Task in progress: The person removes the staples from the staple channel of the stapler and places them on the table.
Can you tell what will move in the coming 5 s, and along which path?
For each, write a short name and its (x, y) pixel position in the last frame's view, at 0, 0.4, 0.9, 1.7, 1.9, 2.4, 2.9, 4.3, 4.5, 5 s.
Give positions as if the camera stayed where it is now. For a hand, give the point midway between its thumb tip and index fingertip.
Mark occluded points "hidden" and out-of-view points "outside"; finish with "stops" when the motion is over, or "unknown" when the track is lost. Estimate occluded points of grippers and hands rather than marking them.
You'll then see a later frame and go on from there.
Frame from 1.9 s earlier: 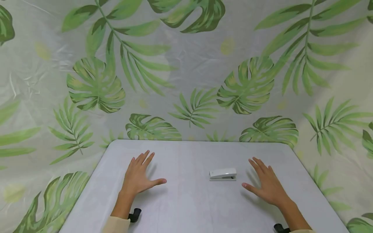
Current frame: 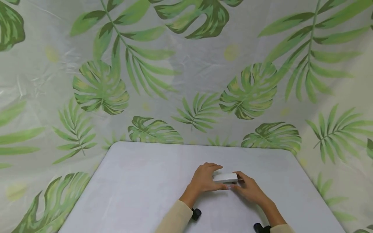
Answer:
white stapler: (225, 179) (226, 178) (228, 178) (228, 178) (228, 178) (228, 177) (227, 177) (218, 179) (215, 180) (213, 179)
left hand: (227, 175) (233, 177) (235, 177) (235, 177) (235, 176) (233, 174) (230, 171) (210, 168) (205, 168) (199, 174)

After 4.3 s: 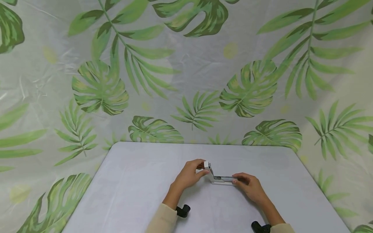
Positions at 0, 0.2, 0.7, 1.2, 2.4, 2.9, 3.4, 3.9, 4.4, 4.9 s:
left hand: (211, 167) (206, 167) (200, 173) (199, 174) (222, 179) (222, 178) (223, 178) (227, 175) stops

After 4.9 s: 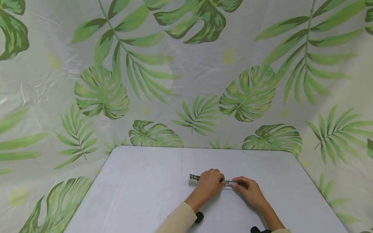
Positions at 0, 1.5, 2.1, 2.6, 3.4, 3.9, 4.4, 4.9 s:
silver strip of staples: (225, 182) (207, 173) (197, 166) (188, 164) (178, 173) (178, 176) (179, 181) (179, 182)
left hand: (226, 181) (210, 172) (200, 166) (191, 165) (181, 173) (181, 176) (182, 180) (182, 181)

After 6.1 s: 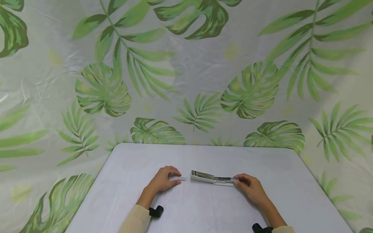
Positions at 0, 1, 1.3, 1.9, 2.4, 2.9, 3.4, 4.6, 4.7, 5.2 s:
left hand: (184, 178) (205, 167) (214, 169) (228, 176) (232, 181) (233, 182) (234, 179) stops

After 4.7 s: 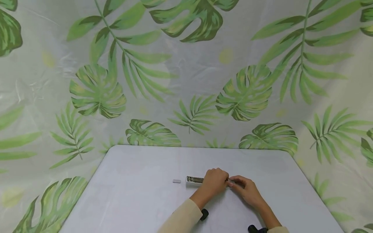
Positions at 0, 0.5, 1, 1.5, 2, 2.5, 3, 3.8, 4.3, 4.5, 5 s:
silver strip of staples: hidden (230, 182) (227, 179) (224, 179) (218, 178) (211, 175) (202, 172) (185, 168) (174, 168) (170, 168) (165, 171)
left hand: (229, 181) (231, 179) (228, 178) (226, 178) (220, 177) (212, 174) (202, 171) (186, 168) (175, 168) (171, 168) (166, 171)

